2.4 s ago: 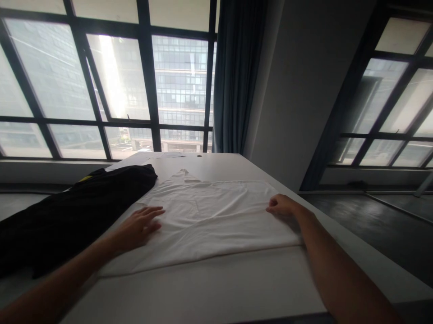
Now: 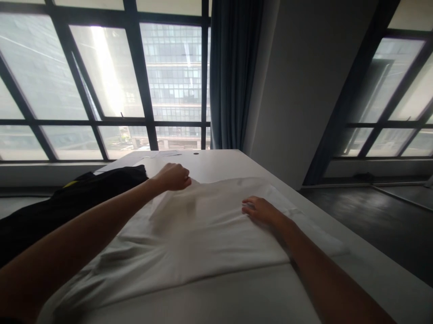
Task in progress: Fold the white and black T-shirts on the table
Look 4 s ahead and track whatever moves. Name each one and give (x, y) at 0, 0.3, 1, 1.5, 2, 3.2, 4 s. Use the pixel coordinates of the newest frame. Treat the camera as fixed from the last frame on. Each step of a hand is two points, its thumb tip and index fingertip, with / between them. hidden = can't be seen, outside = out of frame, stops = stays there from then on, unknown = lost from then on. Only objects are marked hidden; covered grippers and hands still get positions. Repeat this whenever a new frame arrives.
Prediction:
white T-shirt: (203, 236) (210, 233) (204, 238) (204, 237) (202, 240) (207, 237) (193, 239)
left hand: (190, 180)/(182, 184) (177, 218)/(171, 218) (148, 195)/(143, 196) (147, 213)/(147, 204) (124, 234)/(138, 212) (147, 221)/(150, 208) (128, 225)/(134, 227)
right hand: (243, 209)/(241, 204) (248, 209)/(247, 202) (204, 234)/(197, 227) (196, 240)/(187, 233) (188, 261)/(180, 244) (227, 213)/(223, 208) (256, 188)/(253, 188)

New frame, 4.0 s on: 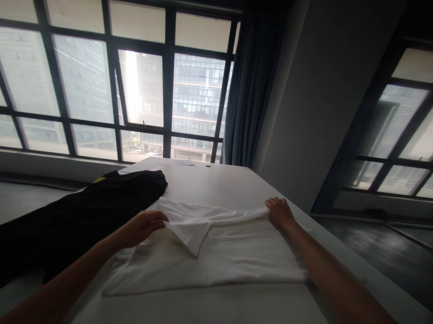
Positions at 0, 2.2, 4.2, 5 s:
white T-shirt: (213, 248) (219, 239) (219, 223) (222, 224)
left hand: (165, 223)/(166, 226) (171, 193)/(169, 196) (142, 235)/(140, 227) (140, 230)/(134, 228)
right hand: (272, 207)/(268, 207) (281, 204)/(283, 202) (314, 233)/(313, 231) (318, 233)/(317, 228)

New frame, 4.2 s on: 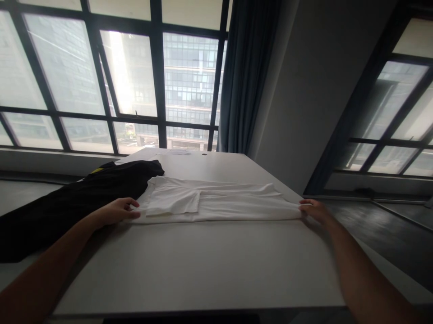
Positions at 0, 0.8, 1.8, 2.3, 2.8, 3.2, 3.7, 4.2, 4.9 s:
white T-shirt: (213, 202) (215, 203) (210, 209) (210, 208) (233, 191) (227, 188) (235, 196) (226, 198) (207, 223)
left hand: (142, 214)/(139, 209) (139, 210)/(134, 210) (171, 223)/(181, 216) (164, 224)/(177, 215) (166, 227)/(177, 214) (165, 228)/(175, 214) (172, 224)/(177, 218) (234, 221)/(237, 219) (170, 247)/(180, 239)
right hand: (300, 207)/(299, 205) (303, 206)/(302, 202) (272, 214)/(268, 208) (176, 205)/(171, 198) (201, 176)/(204, 174) (195, 170)/(198, 169) (245, 190)/(246, 187) (245, 205)/(242, 194) (247, 221)/(230, 209)

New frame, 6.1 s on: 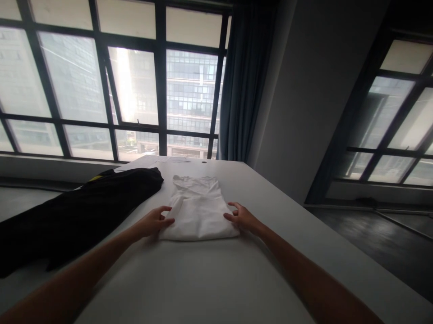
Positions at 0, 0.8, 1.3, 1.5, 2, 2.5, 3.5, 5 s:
white T-shirt: (199, 212) (198, 220) (199, 223) (198, 221) (197, 223) (199, 222) (199, 228) (197, 220)
left hand: (177, 218)/(172, 210) (172, 239)/(173, 235) (173, 212)/(174, 209) (172, 211)/(173, 207) (188, 237)/(188, 220) (165, 224)/(170, 213) (166, 236)/(175, 232) (164, 205)/(169, 205)
right hand: (223, 214)/(227, 205) (236, 239)/(234, 235) (227, 213)/(224, 209) (228, 211)/(225, 210) (209, 232)/(208, 217) (232, 218)/(226, 211) (238, 229)/(223, 221) (230, 207)/(227, 207)

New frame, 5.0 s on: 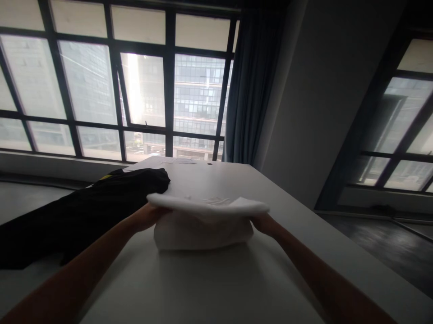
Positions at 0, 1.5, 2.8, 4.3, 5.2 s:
white T-shirt: (205, 221) (201, 219) (201, 219) (325, 229) (331, 235)
black T-shirt with pink lettering: (88, 213) (88, 213) (88, 213) (88, 213) (104, 210)
left hand: (173, 204)/(177, 204) (181, 213)/(179, 203) (172, 209)/(171, 202) (168, 206)/(168, 203) (179, 202)/(180, 202)
right hand: (239, 209)/(235, 209) (218, 244)/(212, 223) (225, 212)/(233, 203) (288, 215)/(288, 211) (247, 208)/(247, 199)

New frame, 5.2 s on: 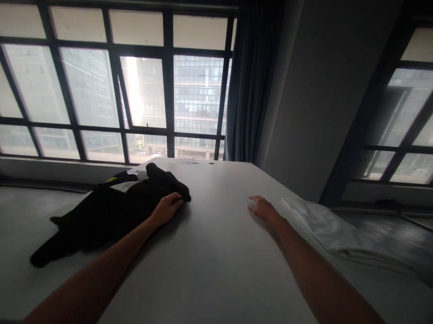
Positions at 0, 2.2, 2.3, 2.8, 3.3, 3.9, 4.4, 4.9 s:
black T-shirt with pink lettering: (115, 212) (210, 201) (212, 208) (208, 214) (218, 218) (215, 220) (189, 207) (197, 206)
left hand: (184, 202)/(185, 202) (144, 188)/(142, 187) (147, 192)/(144, 192) (158, 209)/(155, 197) (141, 221)/(149, 220) (168, 213)/(177, 211) (141, 193)/(142, 181) (171, 218)/(171, 205)
right hand: (251, 207)/(250, 197) (270, 187)/(271, 186) (265, 192)/(267, 191) (246, 216)/(245, 207) (279, 192)/(281, 190) (258, 172)/(258, 171) (200, 177)/(201, 171) (262, 214)/(263, 206)

